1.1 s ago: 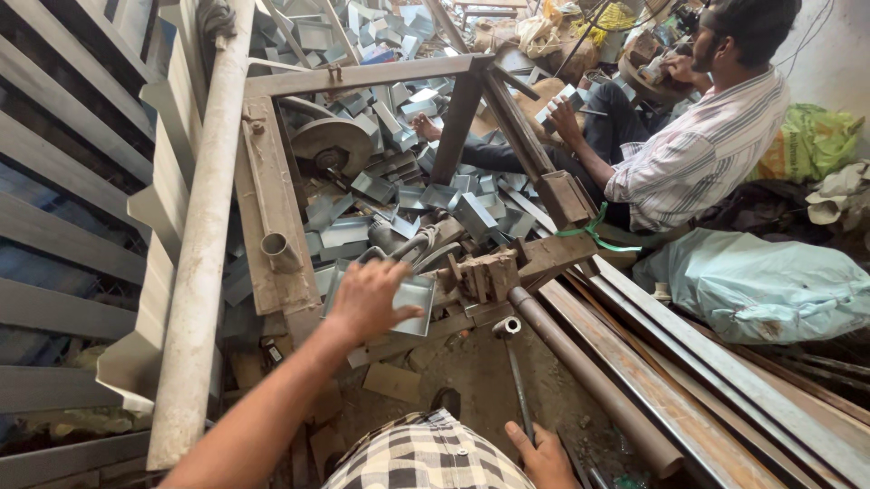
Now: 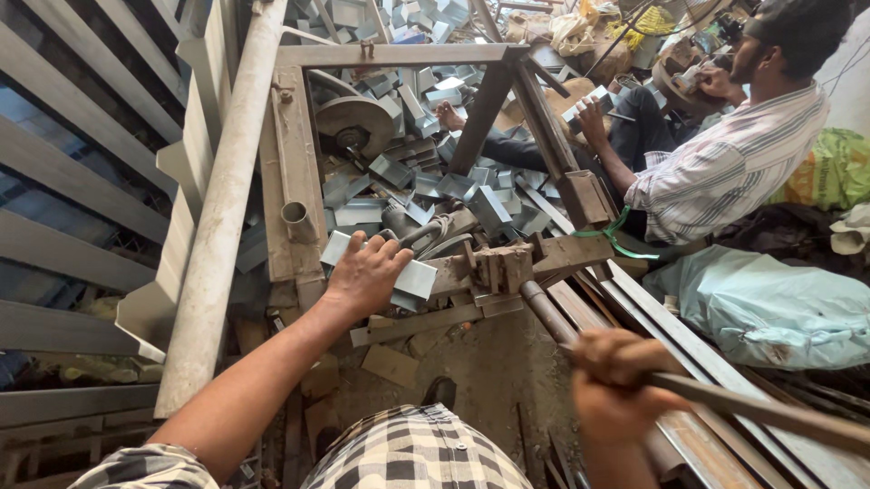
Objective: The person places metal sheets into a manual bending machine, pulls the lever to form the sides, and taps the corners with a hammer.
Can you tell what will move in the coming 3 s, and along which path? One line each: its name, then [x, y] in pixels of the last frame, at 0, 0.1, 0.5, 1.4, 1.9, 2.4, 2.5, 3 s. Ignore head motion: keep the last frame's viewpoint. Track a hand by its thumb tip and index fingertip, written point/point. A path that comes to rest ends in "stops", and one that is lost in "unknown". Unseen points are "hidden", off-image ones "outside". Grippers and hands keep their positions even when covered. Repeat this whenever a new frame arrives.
folded sheet metal box: [378, 268] [378, 268] [376, 265] [389, 274] [397, 276] [382, 275] stops
metal hammer with pipe head: [734, 403] [644, 355] [518, 334] [514, 362] [510, 362] [503, 357] [498, 353] [480, 319]
left hand: [386, 271]/[404, 255] [388, 272]/[405, 257] [383, 272]/[402, 254] [409, 285]/[402, 221] [444, 289]/[419, 290] [433, 229]/[399, 259] [431, 228]/[401, 257] [424, 227]/[403, 251]
right hand: [663, 394]/[603, 375] [539, 364]/[519, 360] [518, 369]/[512, 398] [505, 396]/[501, 412] [504, 400]/[503, 419] [505, 396]/[506, 418] [506, 394]/[507, 419] [508, 361]/[503, 380]

